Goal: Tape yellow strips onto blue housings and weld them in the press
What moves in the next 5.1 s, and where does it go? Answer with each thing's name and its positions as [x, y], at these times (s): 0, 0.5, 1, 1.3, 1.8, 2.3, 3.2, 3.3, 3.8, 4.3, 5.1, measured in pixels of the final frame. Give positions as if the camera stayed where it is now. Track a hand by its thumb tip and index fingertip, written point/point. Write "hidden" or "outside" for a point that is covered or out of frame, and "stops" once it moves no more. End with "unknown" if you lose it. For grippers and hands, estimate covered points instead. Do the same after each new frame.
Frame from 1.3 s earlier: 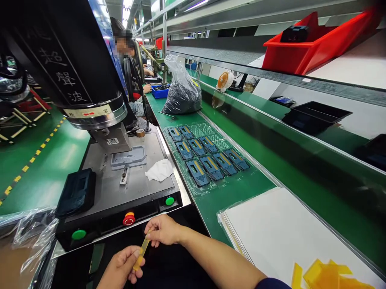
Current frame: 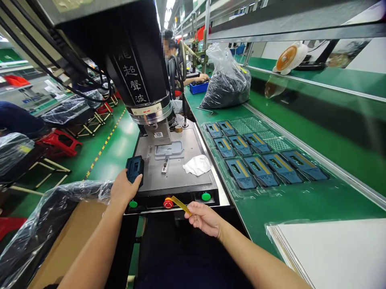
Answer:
yellow strip: [181, 206] [178, 210] [177, 208] [175, 209] [175, 207] [165, 216] [157, 225] [156, 225] [154, 224] [150, 217] [167, 150]
blue plastic housing: [134, 168] [129, 167] [131, 205] [144, 227] [152, 235] [161, 231] [165, 231] [164, 231] [160, 225] [155, 213] [169, 147]
left hand: [141, 174]/[127, 169] [135, 174]/[120, 168] [128, 220]/[138, 198] [146, 227]/[148, 225] [152, 235]/[153, 222] [161, 235]/[161, 218] [165, 251]/[165, 214] [165, 253]/[164, 214] [160, 242]/[159, 210] [156, 231]/[157, 206] [144, 231]/[152, 220]
right hand: [188, 206]/[189, 209] [184, 213]/[188, 211] [182, 211]/[185, 207] [181, 211]/[184, 209] [181, 209]/[183, 208] [179, 222]/[171, 220] [164, 243]/[158, 244] [162, 245]/[157, 246] [168, 253]/[166, 218] [166, 232]/[161, 199] [177, 151]/[172, 146]

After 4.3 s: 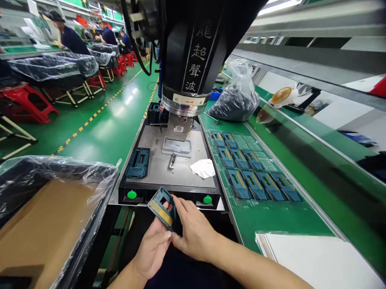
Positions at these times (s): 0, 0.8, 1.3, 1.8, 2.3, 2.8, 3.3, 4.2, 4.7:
yellow strip: [161, 213] [176, 146] [172, 146] [171, 146] [174, 146] [174, 146] hidden hidden [176, 143]
blue plastic housing: [165, 210] [178, 143] [175, 144] [175, 144] [180, 144] [180, 144] [180, 144] [180, 144] [178, 141]
left hand: [167, 229]/[166, 202] [148, 225]/[151, 214] unknown
right hand: [175, 230]/[172, 196] [188, 149]/[182, 143] [177, 147]/[177, 142] [175, 151]/[175, 147] [190, 193]/[194, 202] [196, 200]/[198, 207] [200, 201]/[202, 209] [186, 156]/[186, 153] [182, 146]/[184, 146]

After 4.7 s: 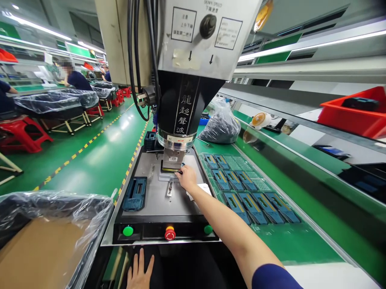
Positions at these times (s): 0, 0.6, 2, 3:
yellow strip: [171, 170] [170, 169] [171, 274] [171, 271]
blue plastic housing: [173, 168] [173, 168] [177, 282] [174, 283]
left hand: outside/[152, 256] [141, 280]/[152, 256] [167, 264]/[160, 260] [163, 259]/[159, 251]
right hand: [177, 172]/[179, 172] [177, 171]/[178, 173] [181, 255]/[180, 254] [177, 262]/[171, 269]

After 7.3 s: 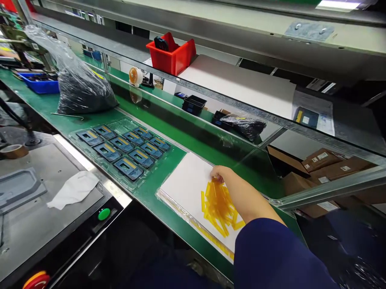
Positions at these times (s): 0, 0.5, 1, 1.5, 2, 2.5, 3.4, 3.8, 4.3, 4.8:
blue plastic housing: hidden hidden outside outside outside outside outside outside outside [38, 225]
yellow strip: hidden [201, 170] [140, 184] [66, 262] [66, 257] [66, 259] outside outside outside [34, 236]
right hand: [209, 173]/[213, 174] [201, 162]/[202, 165] [139, 176]/[141, 172] [71, 245]/[73, 239] [72, 237]/[80, 232] [76, 240]/[83, 234] outside outside outside [58, 233]/[31, 215]

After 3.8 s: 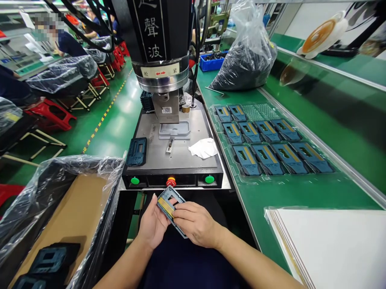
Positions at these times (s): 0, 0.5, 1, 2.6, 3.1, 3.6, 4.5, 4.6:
blue plastic housing: [174, 210] [172, 203] [185, 158] [173, 127] stops
yellow strip: [166, 207] [166, 206] [181, 162] [170, 131] stops
left hand: [158, 194]/[171, 194] [154, 195]/[164, 188] [164, 202]/[167, 204] unknown
right hand: [179, 224]/[170, 224] [177, 224]/[178, 193] [192, 171]/[188, 151] [171, 131]/[171, 133] [171, 140]/[171, 135] [205, 172]/[212, 154] [209, 180]/[218, 157] [210, 177]/[218, 157]

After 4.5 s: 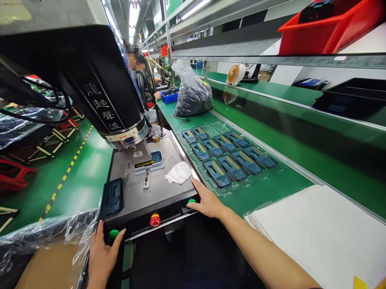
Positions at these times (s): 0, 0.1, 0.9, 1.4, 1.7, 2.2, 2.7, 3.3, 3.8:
blue plastic housing: [148, 161] [148, 161] [148, 161] [147, 161] [147, 160] [146, 161] [143, 190] [164, 253] [168, 254]
yellow strip: [144, 164] [144, 164] [145, 164] [145, 163] [146, 163] [144, 164] [150, 193] [161, 243] [164, 246]
left hand: [121, 230]/[100, 220] [122, 231]/[99, 223] [158, 267]/[155, 241] [159, 268]/[155, 241] [161, 267]/[156, 240] [160, 264]/[157, 241] [143, 258]/[144, 246] [149, 240]/[152, 236] [154, 243]/[156, 244]
right hand: [189, 204]/[191, 178] [189, 201]/[191, 178] [179, 183]/[180, 173] [153, 167]/[155, 161] [147, 164]/[152, 160] [146, 164]/[149, 165] [147, 193]/[150, 195] [163, 244]/[169, 243] [169, 243]/[168, 241]

